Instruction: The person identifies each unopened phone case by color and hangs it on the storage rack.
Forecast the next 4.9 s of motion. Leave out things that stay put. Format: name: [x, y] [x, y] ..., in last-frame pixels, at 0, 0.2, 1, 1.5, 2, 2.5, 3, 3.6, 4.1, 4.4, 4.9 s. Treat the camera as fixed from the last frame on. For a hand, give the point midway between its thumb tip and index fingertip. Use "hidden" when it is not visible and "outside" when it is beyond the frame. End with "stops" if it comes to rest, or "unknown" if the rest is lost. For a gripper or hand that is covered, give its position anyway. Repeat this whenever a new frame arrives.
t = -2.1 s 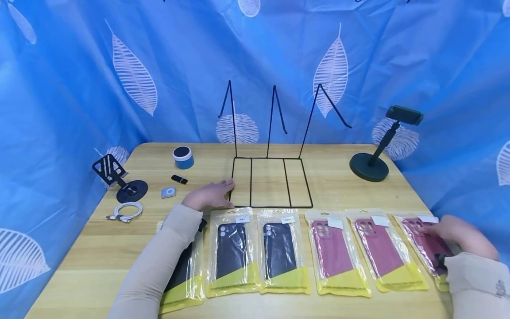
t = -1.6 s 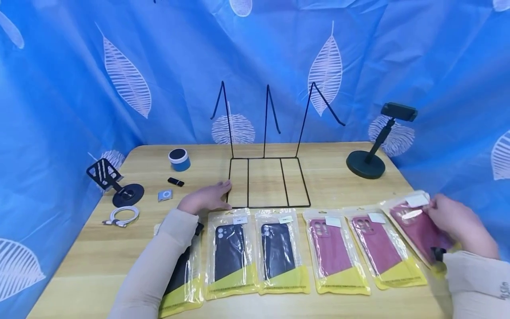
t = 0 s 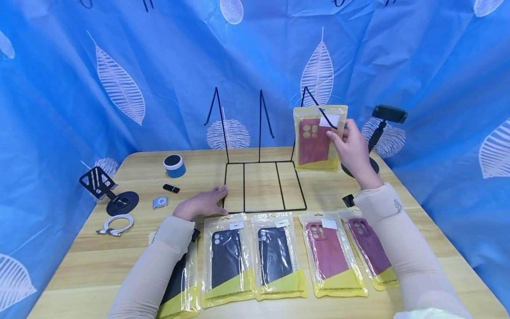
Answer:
pink phone case in yellow packet: [317, 139] [312, 131] [304, 118] stops
pink phone case in yellow packet: [370, 248] [370, 248] [370, 248] [370, 248] [370, 248] [378, 250] [374, 233] [354, 175] [324, 156] [318, 151] [308, 131]
right hand: [334, 126] [330, 120] [320, 108] [333, 134] [361, 205] [374, 214] [386, 197] [384, 149] [353, 124] [342, 115] [331, 94]

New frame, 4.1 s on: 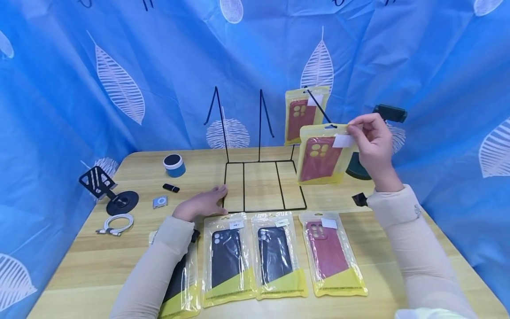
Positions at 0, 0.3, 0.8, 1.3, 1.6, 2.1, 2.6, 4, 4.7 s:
pink phone case in yellow packet: [324, 155] [317, 150] [308, 130] [307, 122] stops
pink phone case in yellow packet: [331, 253] [331, 253] [331, 253] [331, 253] [331, 253] [331, 253] [329, 256] [301, 204] [274, 170]
right hand: [353, 124] [341, 114] [330, 93] [329, 88] [336, 99] [325, 193] [334, 221] [313, 178] [291, 137]

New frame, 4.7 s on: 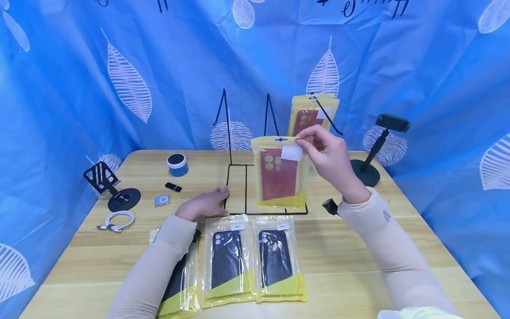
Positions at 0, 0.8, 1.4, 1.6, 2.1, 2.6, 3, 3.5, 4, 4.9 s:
pink phone case in yellow packet: [280, 172] [268, 143] [267, 131] [267, 128] [268, 127] [273, 124] stops
right hand: [299, 140] [285, 110] [280, 99] [279, 98] [285, 103] [302, 155] [303, 198] [298, 200] unknown

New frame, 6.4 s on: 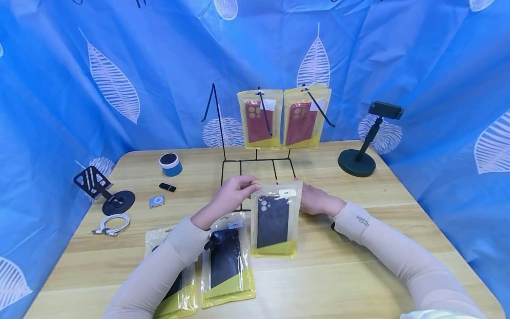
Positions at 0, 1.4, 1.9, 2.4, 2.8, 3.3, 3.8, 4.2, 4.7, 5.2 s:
black phone case in yellow packet: [275, 220] [272, 169] [268, 161] [263, 139] [260, 132] [263, 127] stops
left hand: [260, 188] [255, 141] [253, 131] [249, 113] [247, 105] [238, 111] [229, 189] [204, 221] stops

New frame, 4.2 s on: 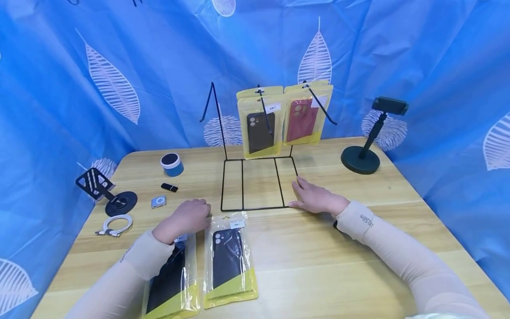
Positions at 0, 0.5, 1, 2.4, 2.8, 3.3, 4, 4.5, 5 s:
black phone case in yellow packet: [229, 259] [229, 259] [229, 259] [256, 192] [267, 183] [269, 172] [265, 151] [262, 141] [259, 138]
left hand: [205, 222] [207, 223] [205, 221] [240, 173] [245, 154] [248, 138] [245, 117] [244, 105] [242, 104]

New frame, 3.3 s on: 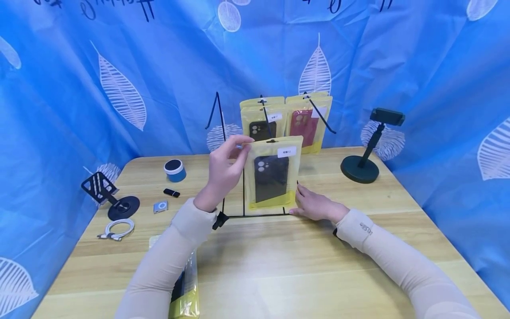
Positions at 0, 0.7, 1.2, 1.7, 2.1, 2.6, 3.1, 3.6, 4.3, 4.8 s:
black phone case in yellow packet: [272, 174] [268, 155] [265, 145] [262, 142] stops
black phone case in yellow packet: [184, 284] [184, 284] [184, 284] [184, 284] [184, 284] [184, 284] [184, 284] [167, 269] [198, 244] [240, 191]
left hand: [251, 144] [248, 124] [247, 113] [245, 111] [231, 131] [191, 198] [158, 241] [156, 244] [192, 213] [226, 170]

